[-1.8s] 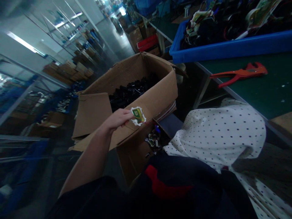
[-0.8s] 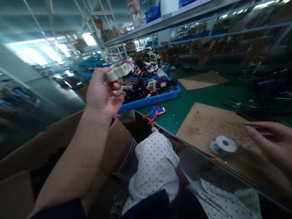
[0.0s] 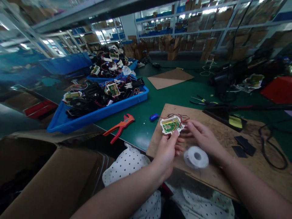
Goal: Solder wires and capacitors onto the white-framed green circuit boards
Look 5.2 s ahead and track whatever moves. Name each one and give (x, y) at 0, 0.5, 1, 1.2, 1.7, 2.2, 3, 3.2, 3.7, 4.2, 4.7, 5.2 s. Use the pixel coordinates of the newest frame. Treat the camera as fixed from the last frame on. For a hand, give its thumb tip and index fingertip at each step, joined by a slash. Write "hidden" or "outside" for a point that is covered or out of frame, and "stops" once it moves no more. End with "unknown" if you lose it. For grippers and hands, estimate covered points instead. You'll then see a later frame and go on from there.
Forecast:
white-framed green circuit board with wires: (171, 125) (176, 128) (178, 129) (179, 130) (177, 131) (176, 129) (178, 131) (178, 131) (181, 130) stops
left hand: (178, 131)/(178, 132) (179, 144)/(180, 139) (179, 126)/(177, 126) (179, 127)/(175, 130) (143, 114)/(141, 120) (165, 125)/(165, 122) (181, 122)/(181, 126) (181, 122)/(182, 123) (180, 127)/(182, 120) (180, 128)/(183, 121) stops
right hand: (187, 125)/(182, 123) (185, 128)/(181, 121) (180, 128)/(178, 127) (180, 129)/(179, 129) (180, 127)/(180, 129) (181, 127)/(180, 125) (182, 128)/(179, 126) (181, 126)/(179, 126) (184, 124)/(181, 125) stops

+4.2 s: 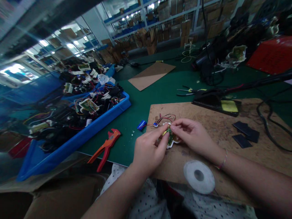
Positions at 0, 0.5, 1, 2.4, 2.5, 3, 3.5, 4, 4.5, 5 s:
white-framed green circuit board with wires: (170, 136) (171, 136) (171, 136) (170, 137) (170, 136) (165, 135) (165, 136) (167, 136) (165, 135) (165, 130)
orange and red wire stripper: (108, 144) (108, 144) (108, 144) (108, 144) (108, 144) (108, 144) (109, 144) (103, 145) (149, 153) (150, 154)
left hand: (167, 135)/(169, 125) (168, 136)/(170, 125) (168, 136)/(170, 126) (168, 131)/(168, 128) (167, 131)/(168, 132) (152, 132)/(151, 133) (112, 152)/(103, 151) (107, 154)/(101, 149) (149, 171)/(159, 160) (151, 172)/(160, 168)
right hand: (170, 129)/(170, 129) (170, 129)/(170, 130) (171, 130)/(170, 130) (169, 132)/(169, 133) (170, 133)/(168, 134) (169, 135)/(169, 137) (169, 133)/(169, 131) (170, 132)/(169, 130) (170, 136)/(167, 133) (173, 139)/(166, 137)

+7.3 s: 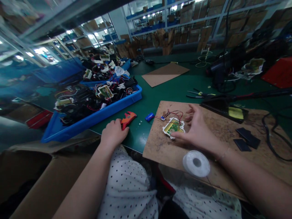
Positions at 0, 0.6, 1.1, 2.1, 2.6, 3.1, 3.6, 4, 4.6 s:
white-framed green circuit board with wires: (174, 127) (186, 119) (184, 117) (175, 118) stops
small blue and white capacitor: (163, 118) (163, 116) (151, 125) (167, 128) (167, 126) (168, 128) stops
left hand: (130, 126)/(124, 121) (168, 121)/(161, 116) (157, 125)/(157, 124) (165, 128)/(167, 126) (166, 129)/(168, 125) (167, 129)/(169, 128) stops
right hand: (174, 132)/(190, 104) (190, 125)/(198, 97) (186, 127)/(183, 114) (170, 129)/(166, 125) (170, 130)/(164, 123) (169, 133)/(165, 125) (170, 133)/(166, 127) stops

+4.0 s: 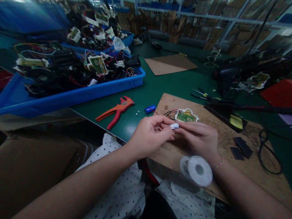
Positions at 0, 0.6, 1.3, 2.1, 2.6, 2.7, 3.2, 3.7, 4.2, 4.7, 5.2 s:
right hand: (176, 131)/(176, 123) (177, 131)/(177, 123) (177, 131)/(178, 123) (181, 132)/(180, 124) (180, 132)/(178, 123) (178, 132)/(178, 123) (179, 132)/(179, 125) (182, 133)/(180, 126) (181, 133)/(179, 126) (181, 133)/(180, 127) (179, 133)/(178, 127)

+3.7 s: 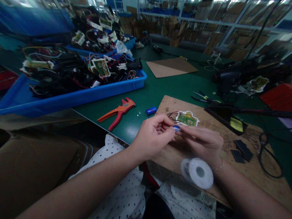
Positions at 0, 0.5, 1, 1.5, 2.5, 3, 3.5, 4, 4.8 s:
left hand: (176, 131)/(175, 128) (175, 131)/(174, 129) (176, 131)/(175, 130) (175, 129)/(174, 130) (179, 136)/(178, 133) (178, 132)/(178, 133) (178, 131)/(178, 131) (167, 134)/(173, 129) (174, 134)/(169, 133)
right hand: (182, 135)/(181, 128) (182, 135)/(180, 128) (182, 135)/(181, 129) (179, 135)/(179, 129) (178, 137)/(181, 131) (178, 136)/(181, 131) (179, 135)/(181, 129) (177, 133)/(179, 128) (176, 134)/(176, 129)

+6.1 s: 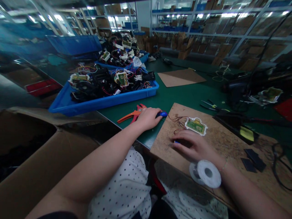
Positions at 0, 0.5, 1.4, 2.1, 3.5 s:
large blue cylindrical capacitor: (162, 114) (164, 118) (189, 130) (190, 130) (192, 131)
left hand: (163, 117)/(162, 114) (164, 106)/(161, 119) (190, 133)/(192, 131) (189, 132)/(194, 135) (188, 138)/(194, 132)
right hand: (176, 147)/(172, 140) (179, 141)/(174, 137) (185, 138)/(187, 122) (187, 139)/(189, 123) (187, 138)/(191, 124)

